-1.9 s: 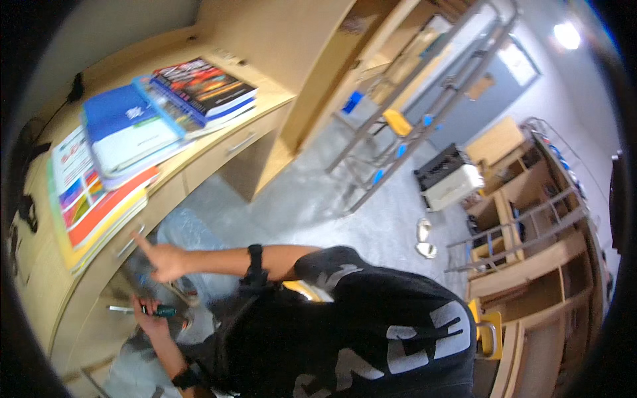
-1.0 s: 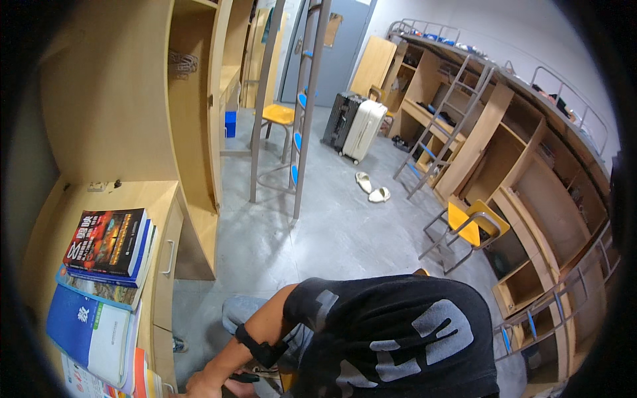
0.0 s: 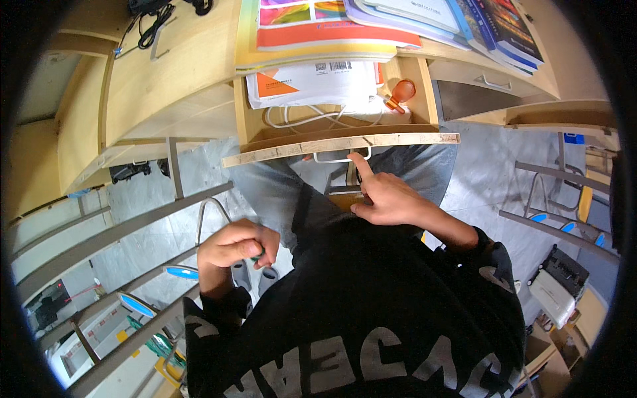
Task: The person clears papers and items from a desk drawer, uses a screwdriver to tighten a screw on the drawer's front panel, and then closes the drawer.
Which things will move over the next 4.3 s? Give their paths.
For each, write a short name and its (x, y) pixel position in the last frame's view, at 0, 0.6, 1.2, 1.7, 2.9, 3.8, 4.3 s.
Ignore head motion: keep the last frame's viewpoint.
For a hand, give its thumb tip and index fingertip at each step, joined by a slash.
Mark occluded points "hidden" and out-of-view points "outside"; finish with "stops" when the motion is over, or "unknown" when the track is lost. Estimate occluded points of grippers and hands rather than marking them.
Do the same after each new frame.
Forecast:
wooden desk drawer: (338, 111) (337, 113) (333, 106) (329, 110) (329, 123) (331, 106) (331, 106)
green-handled screwdriver: (257, 257) (249, 146) (174, 46) (182, 36) stops
left hand: (254, 249)/(267, 261) (245, 127)/(262, 131) (181, 42)/(175, 25) (181, 34)/(170, 18) (277, 200)/(299, 164) (258, 143)/(252, 104) (244, 129)/(237, 105)
right hand: (357, 204)/(356, 156) (361, 223)/(354, 174) (403, 100)/(391, 95) (385, 169)/(391, 161) (387, 176)/(382, 158) (343, 63)/(340, 78) (337, 64)/(328, 70)

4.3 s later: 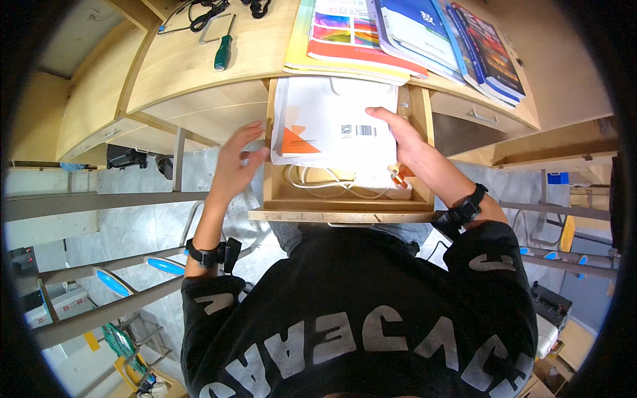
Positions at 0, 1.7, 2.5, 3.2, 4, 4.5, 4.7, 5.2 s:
stack of white papers with orange corner: (334, 121) (281, 203) (366, 10) (373, 11) (367, 8) stops
white folding mirror: hidden (392, 99) (392, 99) (392, 99) (359, 88) (352, 123) (345, 114) (367, 123)
left hand: (271, 155)/(267, 130) (196, 187)/(216, 168) outside outside (288, 97)/(302, 101) (311, 87)/(352, 107) (308, 82)/(351, 92) (312, 109)/(374, 120)
right hand: (368, 111)/(356, 112) (349, 194)/(311, 185) (431, 9)/(405, 18) (413, 101)/(413, 100) (372, 101)/(367, 85) (369, 143)/(360, 112) (371, 150)/(363, 114) (460, 60)/(449, 53)

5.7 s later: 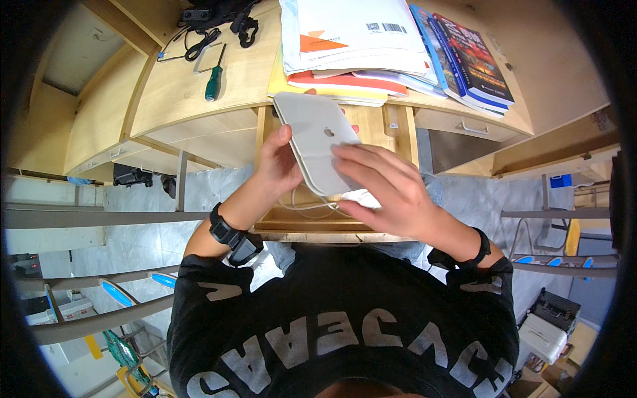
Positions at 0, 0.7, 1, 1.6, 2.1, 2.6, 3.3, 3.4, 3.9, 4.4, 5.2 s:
green-handled screwdriver: (216, 75) (216, 75) (216, 75) (216, 75) (216, 75) (230, 102) (263, 161) (282, 160) (326, 161) (326, 166) (321, 170)
white folding mirror: (320, 144) (349, 14) (348, 16) (338, 14) (338, 14) (338, 14) hidden hidden hidden hidden hidden
pile of colorful workbooks: (338, 86) (338, 86) (338, 86) (338, 86) (331, 91) (328, 60) hidden hidden hidden hidden hidden
left hand: (282, 119)/(326, 93) (293, 192)/(323, 163) (291, 200)/(313, 173) (295, 165)/(300, 140) (289, 105)/(280, 84) (254, 61)/(241, 49) (257, 158)/(252, 142) (283, 142)/(276, 134) (321, 134)/(324, 141) (324, 131)/(332, 132) (320, 138)/(330, 131)
right hand: (355, 193)/(348, 168) (365, 39)/(363, 20) (358, 42)/(362, 12) (360, 67)/(352, 14) (370, 108)/(355, 55) (369, 74)/(358, 28) (299, 170)/(285, 131) (289, 172)/(283, 143) (317, 156)/(326, 164) (317, 161)/(323, 168) (314, 164)/(319, 168)

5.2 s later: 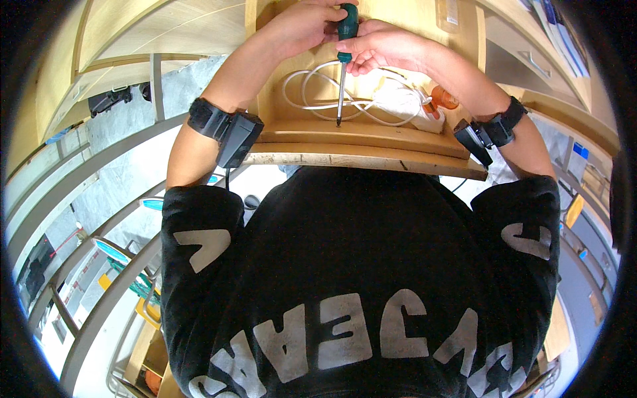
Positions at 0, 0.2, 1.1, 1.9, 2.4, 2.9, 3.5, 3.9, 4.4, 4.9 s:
green-handled screwdriver: (344, 55) (344, 55) (339, 55) (342, 53) (401, 51) (402, 60) (401, 60) (404, 61) (400, 62) (415, 58)
left hand: (345, 13)/(359, 7) (346, 13)/(358, 6) (359, 24)/(353, 21) (358, 30)/(357, 30) (409, 31)/(415, 24) (414, 43)/(417, 41) (411, 42)/(415, 40) (420, 51)/(413, 47) (417, 56)/(412, 51) (429, 65)/(425, 58)
right hand: (336, 47)/(341, 53) (333, 45)/(344, 54) (323, 7)/(344, 13) (337, 2)/outside outside/(399, 5) (397, 15)/(404, 15) (396, 16)/(406, 17) (397, 11)/(406, 17) (404, 22)/(397, 16) (417, 25)/outside

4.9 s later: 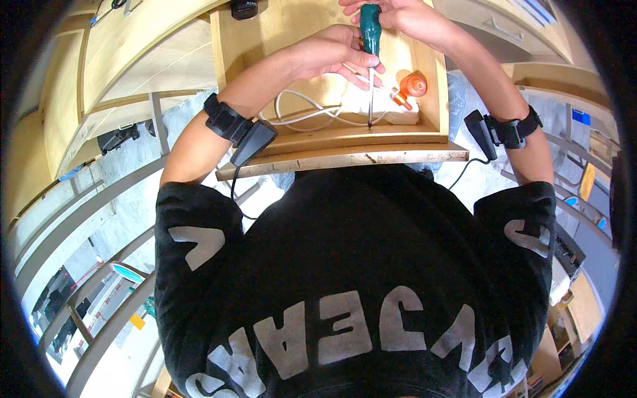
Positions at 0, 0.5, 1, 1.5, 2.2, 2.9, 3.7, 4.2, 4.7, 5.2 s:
left hand: (384, 57)/(384, 52) (293, 187)/(315, 118) (259, 161)/(284, 121) (297, 140)/(294, 101) (320, 132)/(300, 107) (316, 133)/(294, 105) stops

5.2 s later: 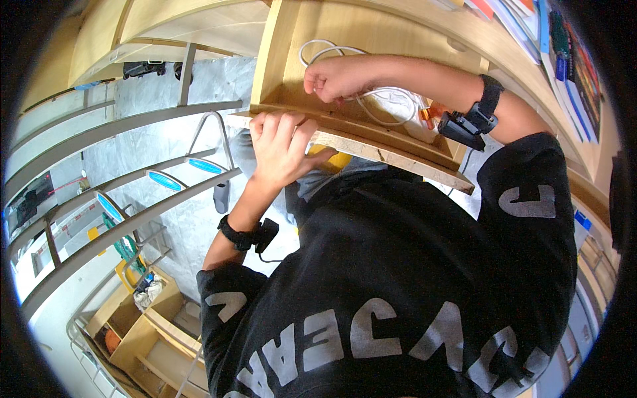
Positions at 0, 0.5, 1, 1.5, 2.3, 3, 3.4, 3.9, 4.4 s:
small metal screw: (327, 107) (325, 106) (329, 105) (339, 68) (336, 63) stops
left hand: (325, 150)/(314, 121) (324, 149)/(314, 122) (324, 149)/(314, 121) (326, 150)/(316, 121) (327, 150)/(313, 121) (328, 151)/(312, 121) (327, 151)/(314, 133) (328, 151)/(325, 147) (330, 152)/(327, 148)
right hand: (321, 101)/(326, 105) (321, 105)/(321, 103) (328, 98)/(340, 99) (343, 56)/(353, 60) (391, 124)/(401, 130) (387, 121)/(398, 128) (388, 123)/(394, 128) (387, 122)/(399, 130) (385, 117)/(392, 121)

